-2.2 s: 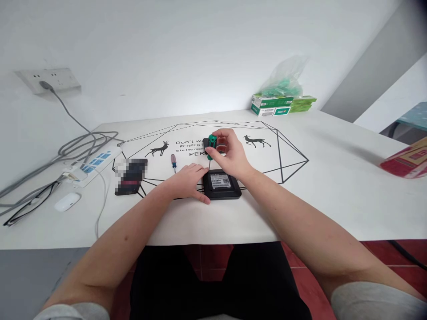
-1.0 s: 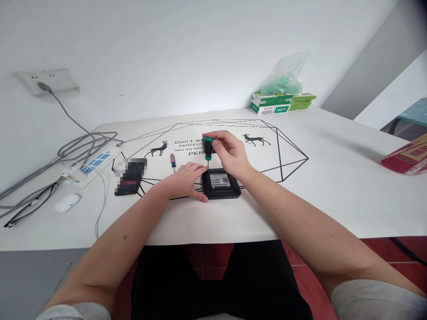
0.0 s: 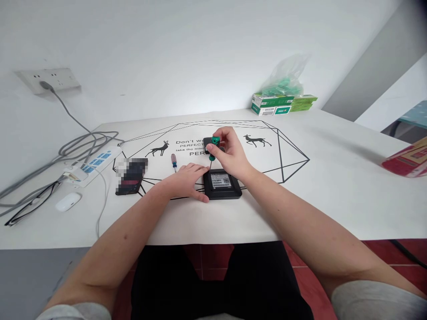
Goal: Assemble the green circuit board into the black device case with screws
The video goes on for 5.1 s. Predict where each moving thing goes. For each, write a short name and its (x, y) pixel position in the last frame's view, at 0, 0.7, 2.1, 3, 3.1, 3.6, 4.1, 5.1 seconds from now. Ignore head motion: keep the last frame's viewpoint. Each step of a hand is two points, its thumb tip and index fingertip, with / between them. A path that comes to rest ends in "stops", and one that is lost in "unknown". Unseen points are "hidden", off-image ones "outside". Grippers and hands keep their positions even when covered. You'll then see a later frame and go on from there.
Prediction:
green and black screwdriver: (213, 151) (213, 150) (238, 141) (236, 162) (236, 162) (236, 162) hidden hidden
black device case: (223, 183) (223, 183) (224, 184) (193, 157) (195, 158) (190, 151) (192, 145) (192, 145)
black device case: (213, 145) (213, 145) (213, 145) (213, 145) (213, 145) (213, 145) (217, 143) (199, 163)
left hand: (211, 202)/(211, 170) (211, 202)/(211, 170) (224, 202)/(223, 169) (196, 160)/(184, 145) (194, 163)/(188, 152) (182, 161)/(179, 152) (183, 163)/(179, 154) (207, 182)/(204, 148)
right hand: (207, 147)/(212, 137) (215, 139)/(213, 136) (229, 135)/(230, 130) (199, 171)/(192, 158) (198, 169)/(193, 161) (197, 157)/(190, 153) (196, 146)/(198, 141) (203, 157)/(200, 147)

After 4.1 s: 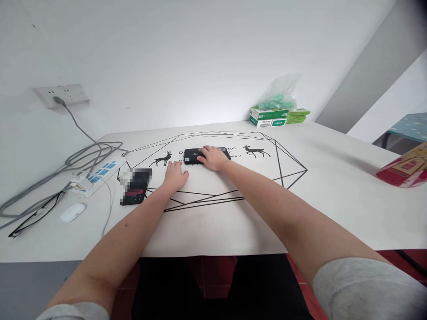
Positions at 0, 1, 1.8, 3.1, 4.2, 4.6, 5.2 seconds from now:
green and black screwdriver: hidden hidden (226, 151) (222, 158) stops
black device case: (220, 155) (204, 174) (213, 187) stops
left hand: (186, 173)/(182, 163) (210, 192)/(206, 159) (218, 201)/(218, 176) (221, 203)/(218, 175) (211, 205)/(202, 172) stops
right hand: (198, 157)/(200, 151) (206, 168)/(203, 158) (219, 147)/(225, 134) (221, 149)/(215, 145) (229, 149)/(217, 147) (212, 156)/(223, 148) (226, 153)/(218, 148)

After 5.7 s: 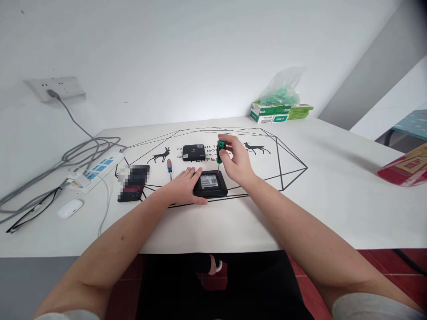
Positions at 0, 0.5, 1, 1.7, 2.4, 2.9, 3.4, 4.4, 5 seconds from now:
green and black screwdriver: (220, 154) (223, 154) (222, 153) (219, 151) (219, 152) (217, 155) (212, 158) stops
black device case: (211, 184) (211, 184) (211, 184) (211, 184) (210, 184) (221, 189) stops
left hand: (209, 203)/(200, 168) (209, 203)/(200, 168) (208, 203)/(200, 168) (201, 174)/(201, 176) (201, 203)/(199, 172) (218, 209)/(210, 174) stops
right hand: (222, 151)/(217, 141) (213, 153)/(221, 142) (216, 150)/(219, 139) (218, 147)/(227, 137) (216, 149)/(221, 138) (212, 153)/(215, 141) (209, 157)/(206, 144) (211, 156)/(205, 145) (207, 159)/(212, 148)

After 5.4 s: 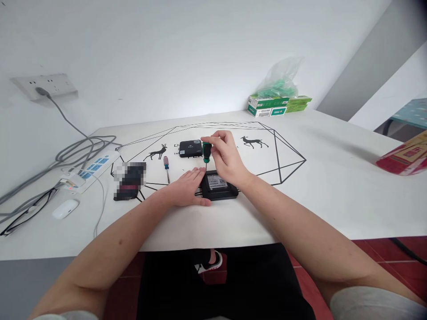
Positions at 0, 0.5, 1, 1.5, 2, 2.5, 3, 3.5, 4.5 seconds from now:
right hand: (215, 148)/(201, 141) (204, 154)/(209, 141) (218, 149)/(202, 141) (208, 151)/(206, 137) (209, 152)/(205, 138) (206, 154)/(203, 137) (207, 154)/(204, 137) (209, 152)/(204, 135) (208, 150)/(211, 134)

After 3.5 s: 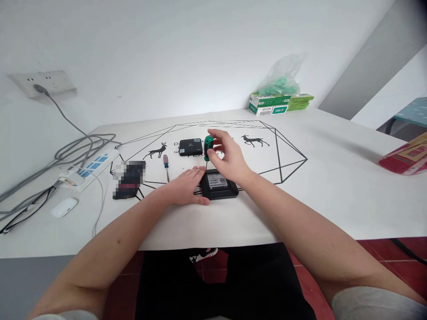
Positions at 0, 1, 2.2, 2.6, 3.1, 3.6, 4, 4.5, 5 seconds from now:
green and black screwdriver: (208, 149) (211, 146) (208, 149) (209, 146) (210, 145) (213, 147) (207, 156) (205, 163) (202, 163)
left hand: (213, 204)/(207, 168) (212, 202)/(206, 168) (212, 198)/(205, 167) (212, 198)/(204, 169) (198, 171)/(199, 174) (195, 172)/(196, 163) (212, 201)/(213, 170) (210, 197)/(210, 170) (211, 197)/(209, 171)
right hand: (210, 150)/(204, 133) (208, 148)/(211, 131) (206, 152)/(203, 132) (209, 149)/(210, 131) (209, 147)/(215, 128) (210, 148)/(212, 131) (203, 158)/(200, 142) (197, 163)/(200, 149) (208, 152)/(196, 151)

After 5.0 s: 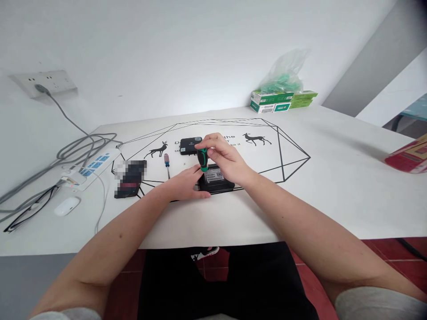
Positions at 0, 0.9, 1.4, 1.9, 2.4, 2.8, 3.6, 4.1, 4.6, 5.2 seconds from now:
green and black screwdriver: (203, 162) (203, 162) (207, 161) (203, 162) (205, 162) (203, 162) (206, 159) (212, 150) (215, 147) (233, 151)
left hand: (212, 196)/(210, 170) (211, 196)/(210, 170) (211, 196)/(211, 169) (211, 195)/(209, 170) (211, 195)/(211, 170) (211, 195)/(210, 172) (211, 195)/(209, 169) (207, 181)/(206, 177) (183, 163)/(188, 165) (171, 159)/(168, 160)
right hand: (209, 150)/(196, 150) (210, 151)/(198, 152) (204, 160)/(201, 147) (205, 155)/(199, 150) (205, 163)/(198, 150) (210, 160)/(197, 152) (202, 159)/(202, 145) (207, 147)/(214, 134) (212, 142)/(214, 129) (231, 152)/(228, 148)

